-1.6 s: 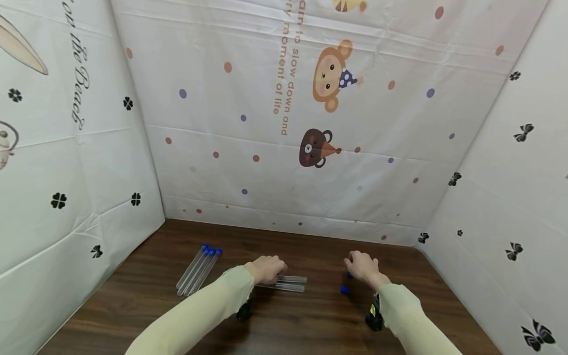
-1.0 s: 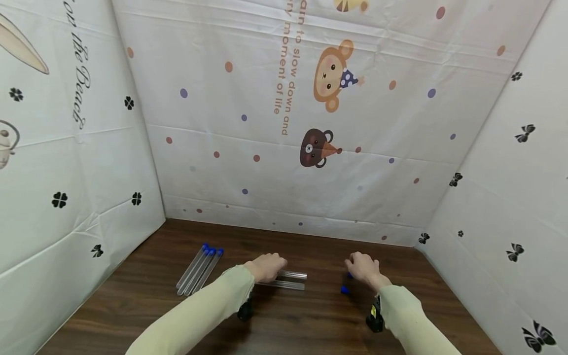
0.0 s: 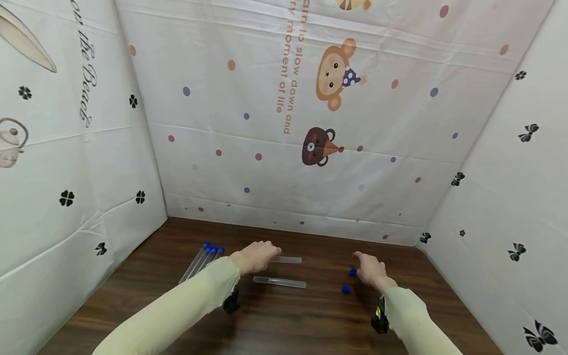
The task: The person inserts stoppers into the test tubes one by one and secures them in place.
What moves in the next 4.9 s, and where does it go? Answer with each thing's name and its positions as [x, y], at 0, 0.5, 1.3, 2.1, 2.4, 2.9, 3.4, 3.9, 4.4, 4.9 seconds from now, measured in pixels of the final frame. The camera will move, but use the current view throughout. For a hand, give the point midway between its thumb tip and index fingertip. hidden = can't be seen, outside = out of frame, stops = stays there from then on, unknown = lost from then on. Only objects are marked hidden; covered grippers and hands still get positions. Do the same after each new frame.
blue stopper: [352, 272] [352, 272] [351, 270] [338, 263] [332, 261] [326, 260] [321, 260] [317, 260] [312, 261] [310, 263]
right hand: [359, 266] [357, 273] [354, 275] [340, 269] [335, 267] [328, 266] [323, 266] [319, 266] [314, 267] [311, 268]

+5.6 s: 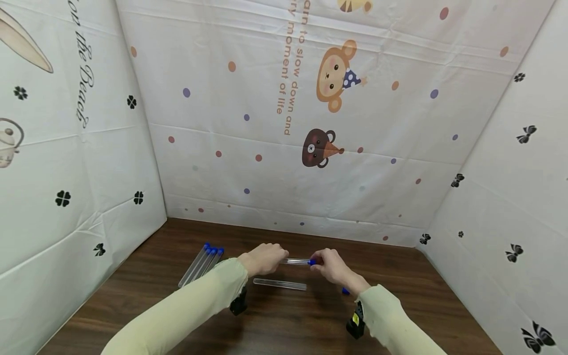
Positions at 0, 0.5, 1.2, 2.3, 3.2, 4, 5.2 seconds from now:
clear test tube: [285, 261] [285, 261] [285, 261] [284, 261] [283, 261] [286, 256] [287, 249]
blue stopper: [312, 262] [311, 263] [310, 263] [308, 265] [306, 262] [309, 255] [312, 249]
left hand: [283, 265] [280, 266] [284, 267] [284, 268] [284, 268] [289, 263] [291, 256]
right hand: [312, 268] [313, 272] [314, 272] [312, 273] [310, 270] [311, 260] [317, 251]

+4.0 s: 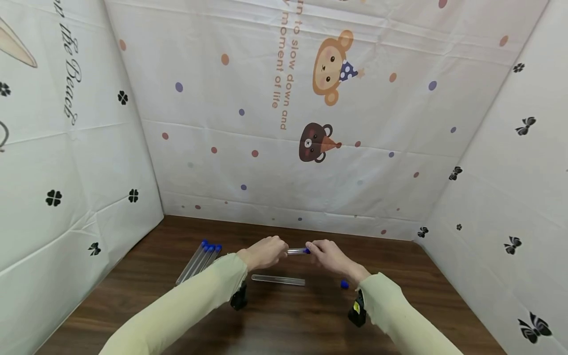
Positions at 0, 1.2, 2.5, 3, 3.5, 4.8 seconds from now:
clear test tube: [284, 252] [285, 246] hidden hidden hidden [205, 265]
clear test tube: [279, 280] [279, 280] [279, 280] [279, 280] [279, 280] [281, 268]
blue stopper: [307, 250] [310, 245] hidden hidden hidden [220, 250]
blue stopper: [344, 285] [344, 285] [344, 285] [344, 285] [344, 285] [329, 262]
left hand: [287, 259] [289, 252] [226, 259] [217, 265] [231, 259] [282, 273]
right hand: [309, 256] [315, 247] [336, 267] [340, 273] [343, 278] [331, 267]

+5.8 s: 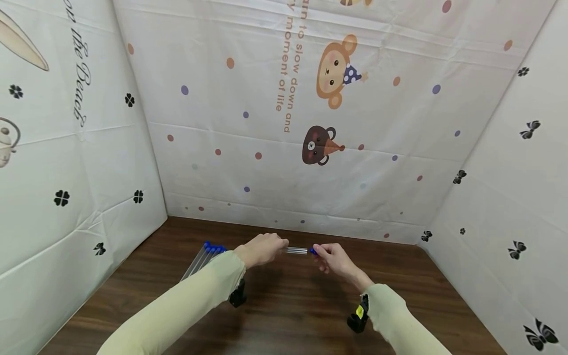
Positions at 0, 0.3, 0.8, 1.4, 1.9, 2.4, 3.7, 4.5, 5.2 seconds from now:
clear test tube: [282, 249] [284, 249] [287, 249] [289, 250] [292, 250] [291, 251] [293, 247] [254, 247] hidden
blue stopper: [313, 251] [310, 252] [311, 250] [314, 250] [316, 248] [315, 251] [317, 246] [271, 230] hidden
left hand: [283, 257] [284, 256] [286, 257] [290, 257] [294, 257] [295, 259] [294, 254] [259, 250] [232, 259]
right hand: [317, 255] [313, 255] [315, 254] [320, 253] [325, 250] [323, 251] [323, 248] [329, 250] [330, 253]

